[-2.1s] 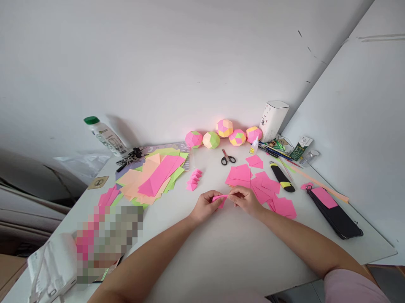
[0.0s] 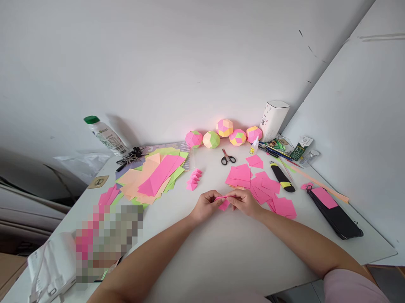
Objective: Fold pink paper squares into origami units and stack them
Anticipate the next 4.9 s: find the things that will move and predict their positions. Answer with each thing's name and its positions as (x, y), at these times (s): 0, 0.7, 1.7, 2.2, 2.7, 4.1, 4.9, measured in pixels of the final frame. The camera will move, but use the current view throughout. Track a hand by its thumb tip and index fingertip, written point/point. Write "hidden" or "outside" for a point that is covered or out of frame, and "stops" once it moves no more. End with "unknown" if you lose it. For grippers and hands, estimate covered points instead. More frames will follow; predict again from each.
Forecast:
left hand: (225, 198)/(222, 203) (225, 197)/(222, 203) (224, 198)/(222, 203) (218, 196)/(217, 199) (226, 200)/(223, 203) (223, 198)/(220, 201) (220, 191)/(219, 195)
right hand: (228, 198)/(223, 199) (228, 198)/(224, 200) (226, 200)/(224, 203) (227, 198)/(226, 201) (227, 200)/(226, 203) (229, 198)/(230, 199) (230, 194)/(229, 191)

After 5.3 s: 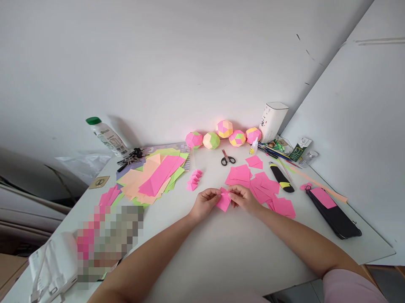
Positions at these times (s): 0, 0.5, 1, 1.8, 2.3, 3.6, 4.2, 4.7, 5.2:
left hand: (221, 195)/(221, 194) (224, 198)/(227, 194) (224, 198)/(226, 194) (224, 199)/(226, 194) (224, 198)/(225, 193) (224, 197)/(223, 193) (224, 198)/(224, 199) (224, 197)/(219, 201) (224, 198)/(222, 203)
right hand: (229, 194)/(227, 193) (228, 196)/(226, 195) (228, 196)/(226, 195) (227, 197)/(225, 195) (227, 198)/(223, 196) (225, 204)/(222, 200) (227, 200)/(224, 203) (226, 200)/(229, 203) (227, 198)/(228, 198)

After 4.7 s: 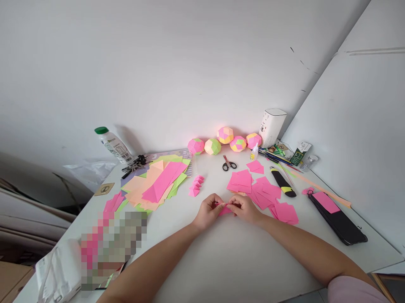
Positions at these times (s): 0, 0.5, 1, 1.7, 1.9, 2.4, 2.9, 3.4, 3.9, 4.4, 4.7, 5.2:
small folded pink paper: (225, 210) (228, 210) (225, 203) (226, 204) (225, 204) (225, 205) (226, 204) (224, 203) (226, 205) (227, 200) stops
left hand: (225, 203)/(221, 206) (226, 203)/(224, 209) (224, 199)/(222, 202) (227, 205)/(226, 199) (227, 205)/(226, 199) (227, 204)/(226, 200) (227, 203)/(226, 201) (227, 203)/(224, 205) (226, 203)/(221, 207) (223, 198)/(226, 206) (224, 197)/(223, 207) (223, 196)/(222, 207)
right hand: (227, 205)/(230, 208) (229, 204)/(230, 204) (229, 202)/(227, 202) (230, 203)/(226, 197) (229, 203)/(226, 198) (229, 203)/(226, 199) (229, 207)/(225, 204) (228, 205)/(228, 207) (227, 205)/(231, 206) (234, 202)/(233, 206) (230, 206)/(227, 207) (230, 205)/(227, 202)

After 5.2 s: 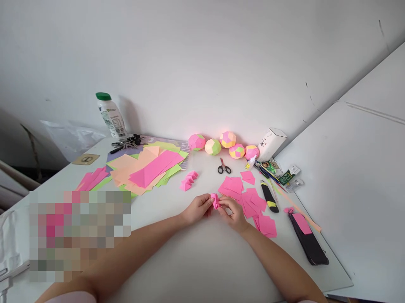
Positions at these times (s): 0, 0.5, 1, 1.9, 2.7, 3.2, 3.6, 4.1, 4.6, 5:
left hand: (215, 198)/(211, 208) (216, 199)/(212, 209) (215, 198)/(212, 205) (216, 200)/(213, 207) (217, 207)/(220, 209) (218, 207)/(216, 214) (218, 205)/(212, 217) (217, 206)/(211, 219) (218, 210)/(213, 216) (219, 208)/(212, 215)
right hand: (220, 208)/(218, 204) (218, 210)/(217, 206) (221, 210)/(213, 207) (217, 211)/(210, 211) (218, 206)/(218, 209) stops

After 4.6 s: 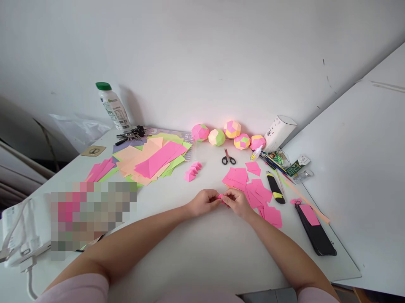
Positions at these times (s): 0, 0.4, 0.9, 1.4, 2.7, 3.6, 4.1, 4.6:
small folded pink paper: (220, 197) (222, 198) (222, 198) (223, 198) (222, 194) (228, 209) (223, 194) (222, 191)
left hand: (223, 201)/(218, 206) (223, 198)/(216, 206) (225, 200)/(219, 206) (224, 200)/(215, 206) (222, 194)/(216, 203) (230, 209)/(231, 212) (222, 196)/(219, 200) (221, 193)/(221, 197)
right hand: (222, 196)/(224, 200) (224, 194)/(224, 199) (223, 195)/(225, 200) (222, 203)/(225, 205) (224, 198)/(226, 203) (227, 193)/(221, 198) (232, 190)/(226, 192) (225, 194)/(229, 193)

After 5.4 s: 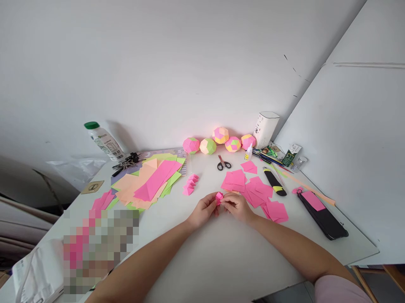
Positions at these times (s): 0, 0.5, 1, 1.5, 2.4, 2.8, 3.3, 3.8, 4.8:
left hand: (220, 200)/(224, 195) (221, 203)/(225, 195) (222, 206)/(224, 195) (219, 205)/(222, 196) (219, 198)/(218, 201) (219, 200)/(223, 198) (220, 202)/(222, 196) stops
right hand: (222, 203)/(220, 205) (223, 201)/(226, 201) (223, 206)/(224, 208) (225, 201)/(225, 203) (222, 207)/(224, 203) (223, 206)/(223, 207) (222, 204)/(222, 208) (225, 201)/(227, 196) (228, 202)/(226, 198)

